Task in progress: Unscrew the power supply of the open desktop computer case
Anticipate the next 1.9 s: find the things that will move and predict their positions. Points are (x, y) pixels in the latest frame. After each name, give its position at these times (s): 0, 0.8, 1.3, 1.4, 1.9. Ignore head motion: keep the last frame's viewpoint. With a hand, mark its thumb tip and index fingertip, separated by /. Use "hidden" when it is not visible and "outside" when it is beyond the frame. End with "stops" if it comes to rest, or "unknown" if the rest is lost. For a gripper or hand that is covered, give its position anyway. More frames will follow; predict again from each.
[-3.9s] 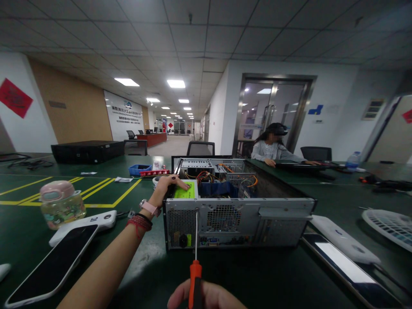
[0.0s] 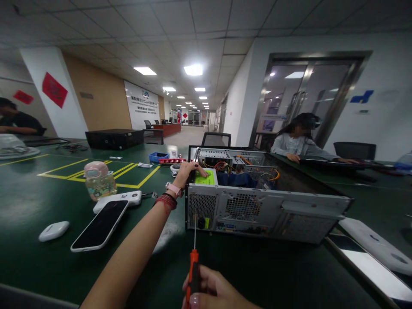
orange and black screwdriver: (194, 262) (166, 268) (153, 271) (161, 264) (221, 262)
left hand: (197, 164)/(201, 179) (200, 166)/(205, 178) (201, 167)/(207, 178) (201, 167)/(206, 178) (183, 178)/(185, 177)

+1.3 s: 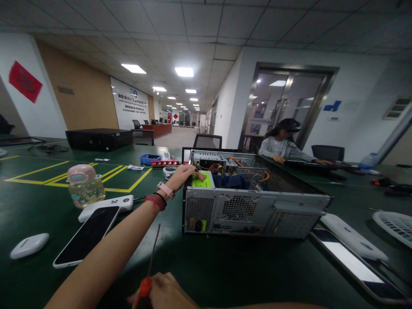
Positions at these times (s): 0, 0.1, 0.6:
orange and black screwdriver: (147, 280) (157, 271) (219, 264)
left hand: (197, 169)/(203, 180) (198, 170)/(202, 180) (179, 181)/(181, 179)
right hand: outside/(132, 304) outside/(143, 286) outside/(204, 293)

